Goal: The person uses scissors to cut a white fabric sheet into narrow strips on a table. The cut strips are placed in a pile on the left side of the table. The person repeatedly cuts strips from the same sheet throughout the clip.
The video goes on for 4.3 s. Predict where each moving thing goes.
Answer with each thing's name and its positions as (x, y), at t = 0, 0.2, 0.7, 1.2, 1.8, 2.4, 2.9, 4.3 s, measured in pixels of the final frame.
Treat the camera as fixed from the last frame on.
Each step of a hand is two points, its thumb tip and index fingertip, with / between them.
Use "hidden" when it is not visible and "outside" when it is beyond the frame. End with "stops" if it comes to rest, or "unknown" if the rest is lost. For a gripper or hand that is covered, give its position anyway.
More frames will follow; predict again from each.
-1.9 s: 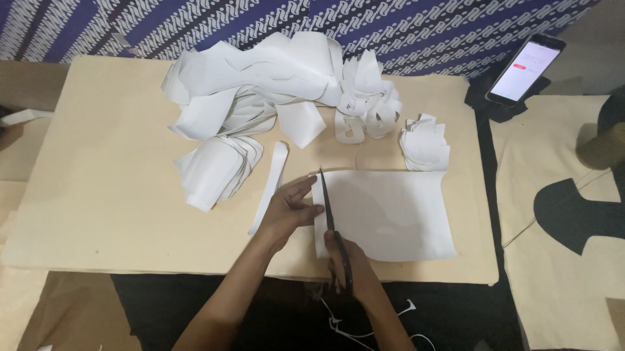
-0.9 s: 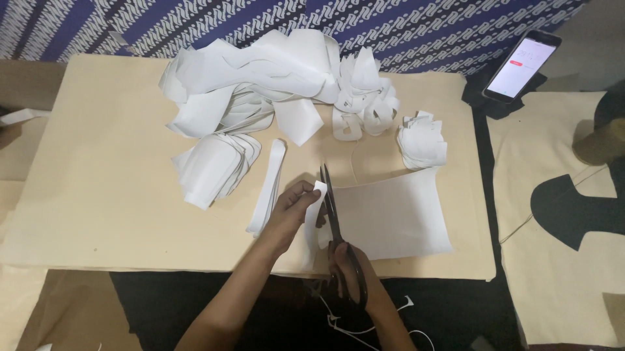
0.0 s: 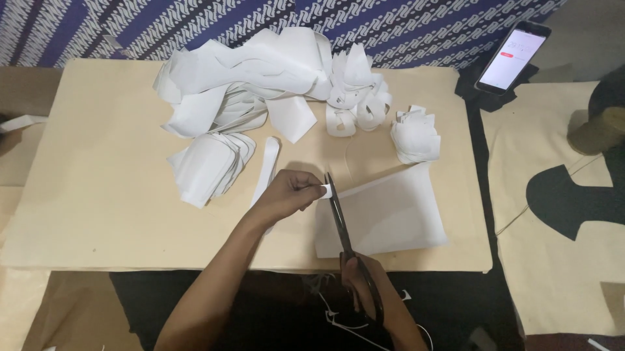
narrow white fabric strip: (323, 191) (320, 192) (304, 173) (310, 180) (325, 165) (330, 168) (332, 167) (335, 171)
left hand: (324, 189)/(322, 199) (317, 174)/(322, 170) (341, 191)/(332, 181) (338, 198)/(328, 180) (338, 198)/(336, 171) (336, 199)/(337, 170) (340, 209)/(340, 170) (340, 206)/(341, 163)
right hand: (352, 258)/(350, 280) (339, 261)/(347, 281) (344, 262)/(334, 272) (345, 260)/(335, 275) (343, 266)/(340, 280) (342, 270)/(340, 285) (340, 270)/(344, 289) (340, 267)/(345, 276)

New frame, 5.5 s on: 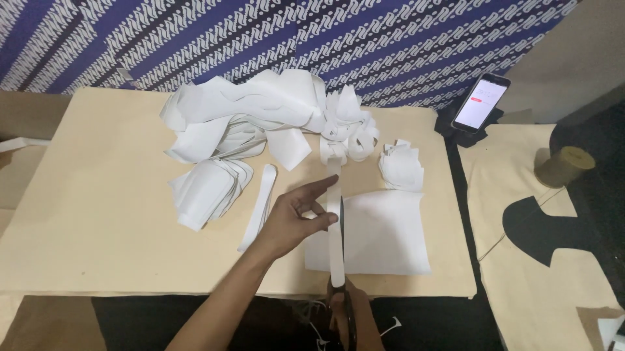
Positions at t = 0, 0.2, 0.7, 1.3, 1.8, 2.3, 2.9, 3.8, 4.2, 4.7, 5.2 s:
black scissors: (343, 281) (345, 281) (342, 280) (345, 270) (349, 267) (340, 267) (341, 271) (341, 277) (343, 280) (382, 268) (360, 256)
narrow white fabric strip: (335, 222) (333, 225) (329, 225) (339, 240) (345, 254) (329, 256) (323, 240) (325, 225) (321, 222) (326, 234) (329, 270)
left hand: (336, 218)/(336, 179) (337, 222)/(337, 182) (333, 216)/(327, 178) (339, 226)/(339, 186) (344, 239)/(345, 195) (336, 209)/(332, 215) (335, 215)/(330, 226) (336, 224)/(335, 232) (329, 231)/(325, 235) (314, 201)/(328, 208) (322, 235)/(331, 237)
right hand: (331, 296)/(334, 306) (331, 294)/(330, 289) (326, 289)/(330, 292) (328, 279)/(330, 282) (338, 310)/(336, 306) (325, 280)/(329, 284) (340, 289)/(326, 297) (346, 301)/(327, 298) (351, 298)/(332, 310) (365, 302)/(370, 312) (314, 271)/(333, 276)

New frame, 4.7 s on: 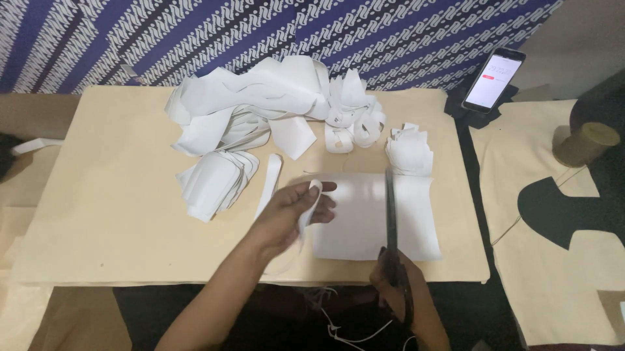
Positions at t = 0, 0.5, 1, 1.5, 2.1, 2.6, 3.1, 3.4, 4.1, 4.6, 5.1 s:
black scissors: (393, 253) (368, 242) (369, 257) (376, 260) (337, 249) (330, 232) (328, 237) (356, 242) (396, 277) (469, 312) (377, 299)
white fabric sheet: (376, 216) (376, 216) (376, 216) (376, 216) (376, 216) (376, 216) (376, 216) (376, 216) (392, 222) (436, 181) (384, 194)
narrow white fabric strip: (307, 214) (327, 253) (262, 198) (269, 199) stops
thin white fabric trimming: (308, 174) (308, 174) (308, 174) (308, 174) (321, 168) (331, 164) (337, 170) (316, 304) hidden hidden hidden
left hand: (319, 189)/(333, 195) (328, 223)/(338, 224) (266, 182)/(262, 185) (276, 181)/(262, 178) (302, 177)/(306, 175) (314, 171)/(312, 182) (308, 176)/(311, 186) (304, 283)/(305, 285) (335, 236)/(330, 236) (414, 195)/(430, 177) (332, 210)/(331, 197)
right hand: (377, 288)/(381, 298) (322, 258)/(341, 262) (348, 275)/(352, 277) (357, 279)/(360, 277) (339, 247)/(323, 271) (333, 227)/(320, 258) (321, 234)/(324, 255) (352, 262)/(351, 267) (378, 292)/(394, 288) (432, 317)/(441, 306) (369, 311)/(363, 313)

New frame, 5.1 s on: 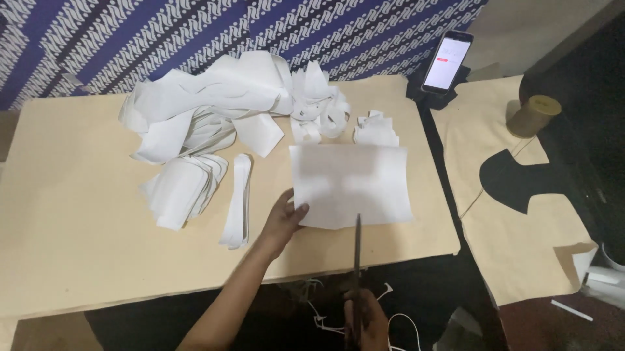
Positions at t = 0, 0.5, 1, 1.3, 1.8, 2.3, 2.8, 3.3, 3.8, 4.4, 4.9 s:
black scissors: (356, 288) (325, 291) (320, 278) (320, 277) (318, 278) (318, 279) (318, 275) (321, 274) (317, 271) (319, 274) (315, 269)
white fabric sheet: (352, 185) (353, 189) (351, 192) (352, 193) (352, 193) (352, 195) (353, 196) (354, 195) (352, 200) (351, 203) (350, 206)
left hand: (304, 206)/(302, 193) (306, 231)/(305, 216) (307, 236)/(306, 219) (308, 236)/(306, 220) (308, 237)/(306, 221) (307, 232)/(304, 216) (309, 235)/(304, 218) (308, 234)/(304, 215) (307, 234)/(302, 216) (304, 226)/(299, 209) (303, 232)/(298, 214)
right hand: (350, 300)/(345, 304) (322, 303)/(316, 320) (318, 279)/(311, 298) (317, 278)/(311, 301) (313, 275)/(307, 301) (312, 274)/(307, 303) (312, 270)/(304, 298) (314, 302)/(315, 322) (310, 265)/(304, 299) (312, 298)/(314, 320) (310, 267)/(305, 291)

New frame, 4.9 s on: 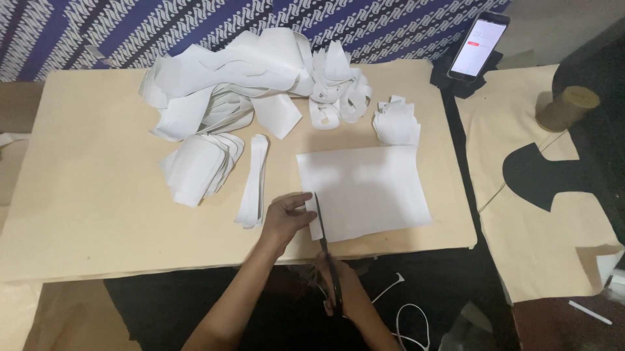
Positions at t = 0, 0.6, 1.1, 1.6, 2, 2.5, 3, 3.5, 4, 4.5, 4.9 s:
black scissors: (325, 252) (325, 251) (325, 245) (322, 239) (321, 233) (323, 229) (320, 216) (320, 214) (319, 208) (322, 213) (324, 210)
left hand: (315, 214)/(311, 196) (312, 206)/(308, 187) (312, 208)/(308, 191) (309, 201)/(303, 182) (308, 200)/(303, 181) (305, 188)/(300, 167) (306, 187)/(299, 168) (304, 183)/(298, 160) (304, 183)/(298, 161) (300, 165)/(300, 178) (305, 172)/(303, 185)
right hand: (320, 250)/(313, 272) (315, 256)/(315, 277) (318, 251)/(315, 268) (316, 231)/(311, 263) (315, 225)/(315, 258) (315, 221)/(315, 255) (313, 211)/(320, 248) (311, 209)/(315, 244) (312, 201)/(313, 232) (315, 211)/(319, 242) (323, 209)/(324, 242)

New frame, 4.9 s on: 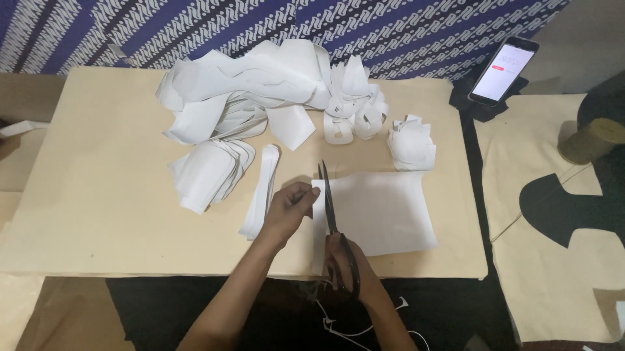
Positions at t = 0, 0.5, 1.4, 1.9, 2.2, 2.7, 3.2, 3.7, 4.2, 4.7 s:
black scissors: (334, 231) (338, 240) (345, 248) (348, 250) (344, 250) (342, 247) (343, 251) stops
narrow white fabric strip: (318, 227) (306, 224) (325, 195) (331, 193) (316, 186) (313, 185) (316, 169) (330, 172) stops
left hand: (317, 189)/(314, 202) (323, 188)/(321, 205) (328, 195)/(326, 204) (327, 180)/(323, 184) (334, 191)/(329, 184) (336, 197)/(328, 187) (332, 195)/(323, 176) (335, 198)/(333, 173) (334, 198)/(334, 174) (338, 208)/(336, 172)
right hand: (333, 231)/(331, 264) (337, 247)/(334, 268) (344, 256)/(341, 273) (350, 255)/(345, 279) (345, 257)/(333, 278) (343, 254)/(329, 270) (343, 261)/(335, 276) (341, 260)/(336, 277) (341, 265)/(333, 273) (343, 267)/(332, 273)

